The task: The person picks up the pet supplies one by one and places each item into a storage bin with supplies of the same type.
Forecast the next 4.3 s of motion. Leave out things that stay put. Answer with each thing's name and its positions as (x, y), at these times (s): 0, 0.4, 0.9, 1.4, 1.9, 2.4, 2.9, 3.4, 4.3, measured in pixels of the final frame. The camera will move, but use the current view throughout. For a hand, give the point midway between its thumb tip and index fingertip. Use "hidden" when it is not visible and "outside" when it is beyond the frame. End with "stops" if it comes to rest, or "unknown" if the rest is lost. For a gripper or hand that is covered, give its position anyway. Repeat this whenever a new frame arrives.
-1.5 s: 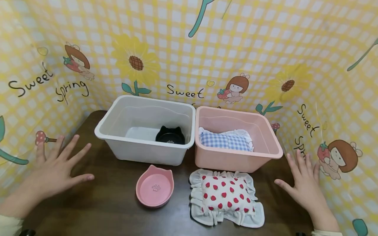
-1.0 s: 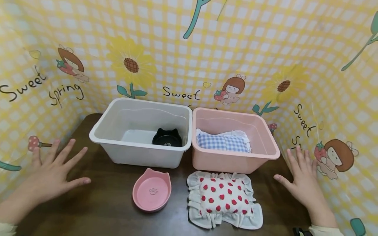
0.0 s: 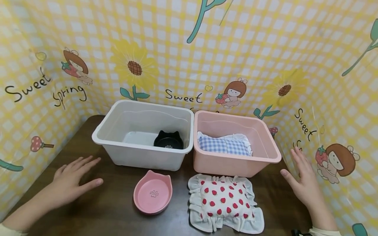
pink cat-ear pet bowl: (153, 193) (153, 193) (153, 193) (153, 193) (153, 193) (153, 192) (153, 193) (151, 193) (135, 185)
left hand: (97, 167) (105, 170) (121, 172) (136, 174) (142, 174) (145, 172) (146, 173) (142, 173) (129, 160)
right hand: (278, 159) (279, 157) (273, 157) stops

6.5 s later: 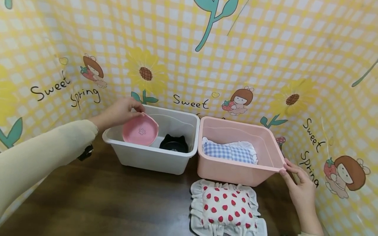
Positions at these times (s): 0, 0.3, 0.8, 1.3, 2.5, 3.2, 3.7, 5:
pink cat-ear pet bowl: (141, 131) (141, 134) (142, 138) (143, 139) (146, 140) stops
left hand: (139, 115) (139, 119) (140, 124) (140, 125) (145, 120) (142, 117) (143, 125) (175, 173)

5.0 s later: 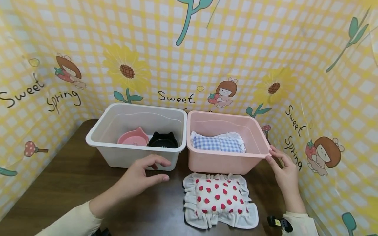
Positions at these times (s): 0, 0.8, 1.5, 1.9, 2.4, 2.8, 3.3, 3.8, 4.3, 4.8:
ruffled strawberry-print pillow: (220, 198) (220, 198) (220, 198) (221, 197) (220, 197) (219, 192) (221, 163) (229, 127) (231, 127) (229, 138)
left hand: (164, 170) (185, 187) (196, 195) (196, 197) (194, 196) (191, 190) (189, 161) (201, 121) (210, 117) (211, 128)

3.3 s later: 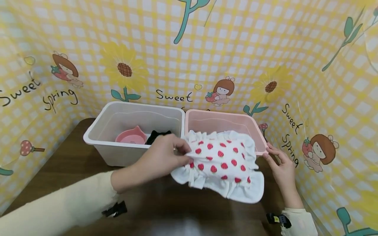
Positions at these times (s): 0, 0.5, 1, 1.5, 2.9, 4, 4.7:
ruffled strawberry-print pillow: (219, 161) (227, 125) (229, 126) (227, 136) (216, 140) stops
left hand: (187, 159) (199, 119) (208, 116) (209, 126) (198, 127) (178, 133) (154, 140)

